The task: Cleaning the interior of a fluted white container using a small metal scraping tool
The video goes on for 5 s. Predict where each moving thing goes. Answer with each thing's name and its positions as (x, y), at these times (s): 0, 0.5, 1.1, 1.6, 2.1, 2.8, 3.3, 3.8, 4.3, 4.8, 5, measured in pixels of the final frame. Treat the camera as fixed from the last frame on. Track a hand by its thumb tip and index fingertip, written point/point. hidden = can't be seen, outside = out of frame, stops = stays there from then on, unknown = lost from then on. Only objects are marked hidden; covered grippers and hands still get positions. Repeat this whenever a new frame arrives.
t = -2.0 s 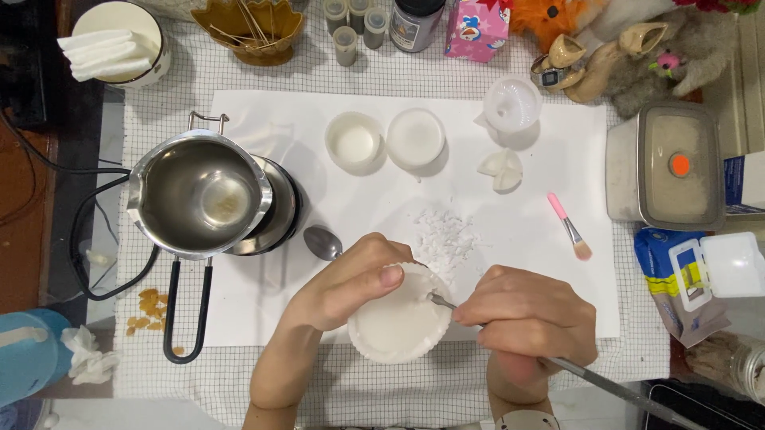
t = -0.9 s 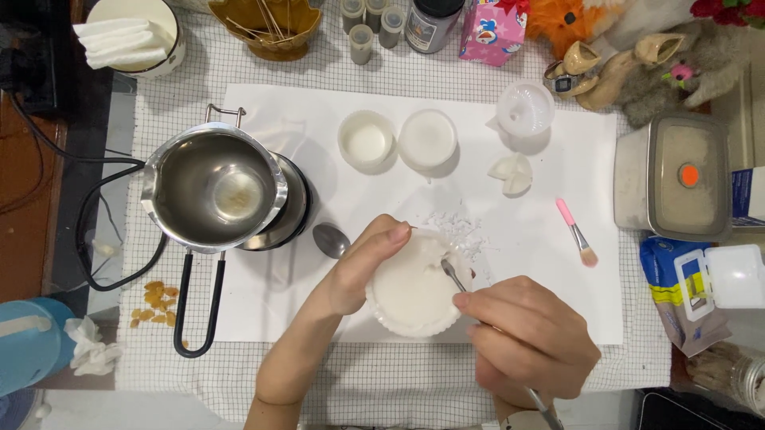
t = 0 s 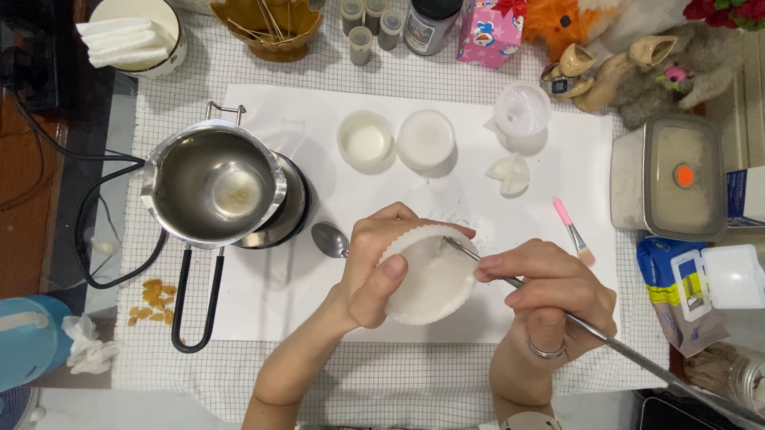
round fluted white container: (428, 274) (427, 281) (417, 279) (420, 281) (425, 273) (433, 265) (438, 270) (434, 283) (421, 272) (411, 218) (413, 216)
long metal scraping tool: (571, 319) (572, 324) (548, 328) (577, 320) (573, 310) (594, 280) (603, 315) (604, 303) (568, 300) (521, 275) (512, 277)
left hand: (404, 259)/(466, 245) (389, 269)/(461, 246) (372, 267)/(448, 237) (392, 282)/(453, 241) (396, 276)/(449, 230) (405, 277)/(453, 219) (409, 272)/(459, 228) (407, 302)/(453, 243) (386, 306)/(424, 232) (400, 231)/(401, 174) (398, 223)/(404, 175)
right hand: (558, 309)/(517, 298) (550, 310)/(509, 311) (514, 300)/(491, 315) (528, 294)/(501, 311) (527, 286)/(502, 307) (546, 260)/(511, 289) (556, 295)/(515, 306) (562, 283)/(526, 296) (540, 285)/(496, 289) (497, 278)/(451, 247) (489, 278)/(449, 242)

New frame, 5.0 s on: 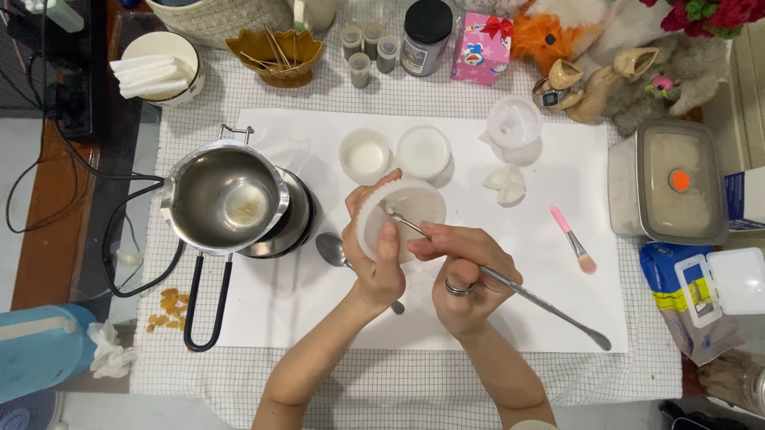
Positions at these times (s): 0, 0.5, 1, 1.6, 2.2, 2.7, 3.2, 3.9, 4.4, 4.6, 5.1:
round fluted white container: (402, 221) (398, 217) (407, 217) (398, 239) (436, 288) (360, 282) (428, 292) (438, 278) (432, 230) (428, 239) (417, 221)
long metal scraping tool: (493, 275) (458, 294) (469, 296) (622, 309) (632, 286) (617, 314) (620, 300) (601, 296) (563, 315) (564, 321) (486, 310)
left hand: (388, 227)/(393, 184) (384, 226)/(391, 183) (401, 218)/(406, 188) (361, 204)/(413, 213) (411, 236)/(464, 283) (379, 221)/(377, 293) (420, 226)/(442, 286) (394, 208)/(461, 265) (378, 204)/(440, 178) (365, 217)/(439, 181) (395, 221)/(423, 168)
right hand: (468, 275)/(436, 245) (425, 297)/(414, 258) (432, 294)/(423, 254) (638, 311)/(580, 301) (643, 280)/(586, 277) (650, 319)/(600, 300) (638, 295)/(586, 285) (667, 310)/(612, 281) (551, 315)/(491, 258) (545, 332)/(501, 275) (465, 283)/(442, 281)

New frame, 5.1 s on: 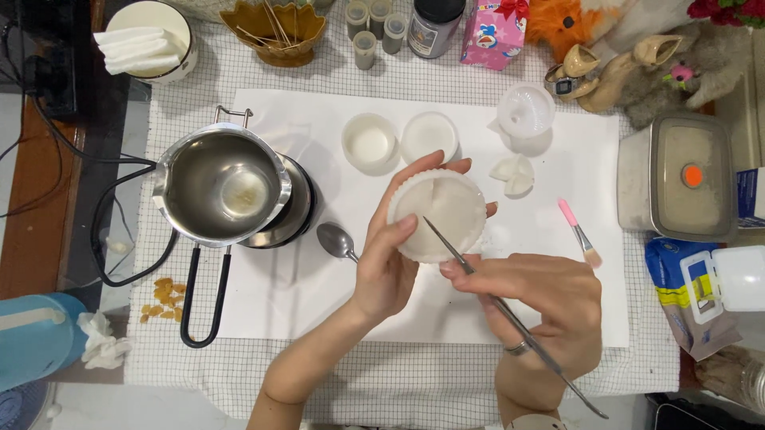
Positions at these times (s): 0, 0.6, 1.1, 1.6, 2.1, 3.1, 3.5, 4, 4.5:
round fluted white container: (436, 216) (390, 193) (411, 207) (417, 211) (423, 214) (418, 219) (416, 215) (419, 216) (422, 223)
long metal scraping tool: (508, 313) (482, 267) (500, 266) (502, 271) (506, 274) (486, 261) (514, 271) (511, 271) (511, 278)
left hand: (414, 218)/(441, 159) (413, 199)/(404, 151) (454, 229)/(434, 155) (457, 228)/(448, 168) (460, 227)/(451, 169) (445, 226)/(428, 169) (452, 225)/(430, 166) (454, 221)/(437, 166) (453, 227)/(442, 176)
right hand: (485, 284)/(462, 281) (461, 255)/(462, 233) (473, 239)/(466, 231) (486, 247)/(468, 239) (488, 245)/(468, 241) (464, 241)/(456, 234) (488, 240)/(478, 241) (484, 240)/(473, 238) (501, 254)/(473, 246)

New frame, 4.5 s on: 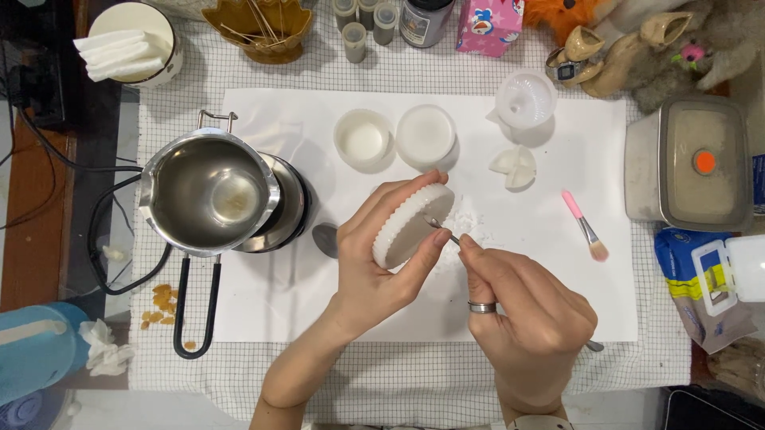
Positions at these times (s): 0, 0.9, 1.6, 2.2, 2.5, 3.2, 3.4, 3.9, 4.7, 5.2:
round fluted white container: (414, 226) (413, 231) (416, 231) (427, 238) (429, 235) (419, 237) (424, 240) (431, 246) (426, 239) (430, 245)
long metal scraping tool: (509, 281) (506, 277) (523, 283) (517, 290) (526, 289) (530, 295) (528, 297) (527, 305) stops
left hand: (447, 229)/(433, 176) (446, 231)/(432, 193) (455, 242)/(427, 203) (460, 242)/(445, 210) (468, 247)/(438, 208) (429, 239)/(421, 214) (450, 248)/(444, 204) (479, 265)/(455, 216) (471, 255)/(449, 203) (473, 258)/(458, 216)
right hand: (499, 256)/(469, 248) (476, 242)/(464, 243) (489, 244)/(481, 250) (505, 255)/(476, 251) (489, 249)/(488, 251) (491, 255)/(487, 254) (493, 262)/(487, 257) (489, 260)/(485, 261) (486, 259)/(483, 255) (491, 261)/(483, 255)

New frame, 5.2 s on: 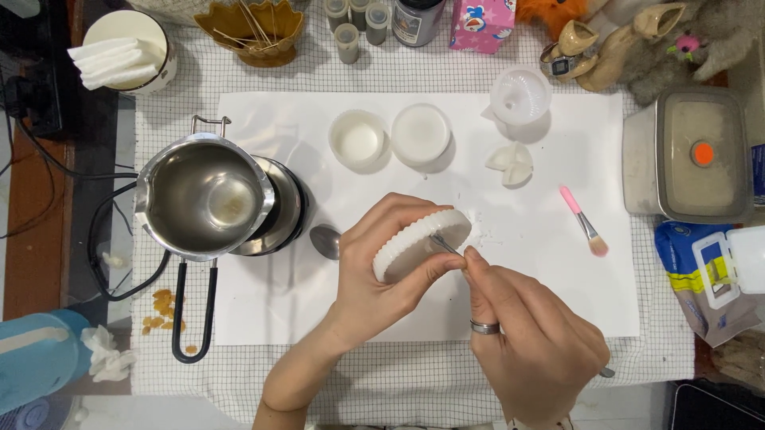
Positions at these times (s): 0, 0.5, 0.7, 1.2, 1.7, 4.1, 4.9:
round fluted white container: (422, 245) (409, 235) (411, 237) (415, 235) (416, 239) (394, 212) (428, 251)
long metal scraping tool: (516, 301) (513, 294) (514, 296) (520, 293) (531, 290) (632, 372) (622, 320)
left hand: (465, 257)/(449, 215) (461, 250)/(432, 202) (461, 251)/(436, 205) (465, 256)/(442, 212) (459, 248)/(448, 213) (382, 191)/(401, 166) (423, 236)/(415, 168)
right hand: (485, 259)/(476, 253) (483, 249)/(475, 251) (482, 252)/(474, 252) (492, 251)/(478, 251) (497, 243)/(482, 249) (724, 392)/(630, 356) (585, 303)/(560, 263)

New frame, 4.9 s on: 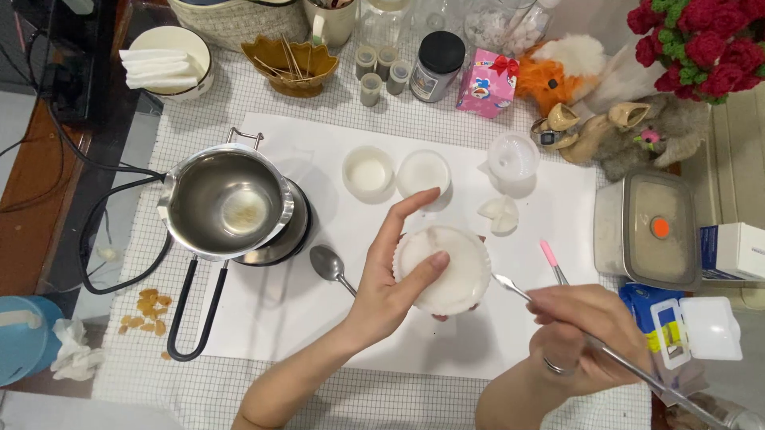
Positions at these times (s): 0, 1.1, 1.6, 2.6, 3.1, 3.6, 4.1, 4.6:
round fluted white container: (442, 270) (446, 243) (470, 310) (477, 318) (479, 325) (478, 333) (475, 337) (472, 327)
long metal scraping tool: (604, 348) (563, 311) (605, 311) (614, 280) (617, 283) (612, 259) (601, 251) (593, 241)
left hand: (442, 255)/(437, 198) (453, 275)/(436, 185) (489, 343)/(500, 268) (485, 385)/(499, 274) (483, 401)/(503, 282) (481, 405)/(508, 293) (469, 405)/(512, 297) (476, 388)/(505, 286)
right hand: (576, 328)/(551, 297) (539, 289)/(540, 280) (628, 317)/(570, 310) (631, 279)/(578, 290) (629, 281)/(579, 292) (604, 258)/(565, 284) (587, 256)/(552, 287) (565, 246)/(538, 281)

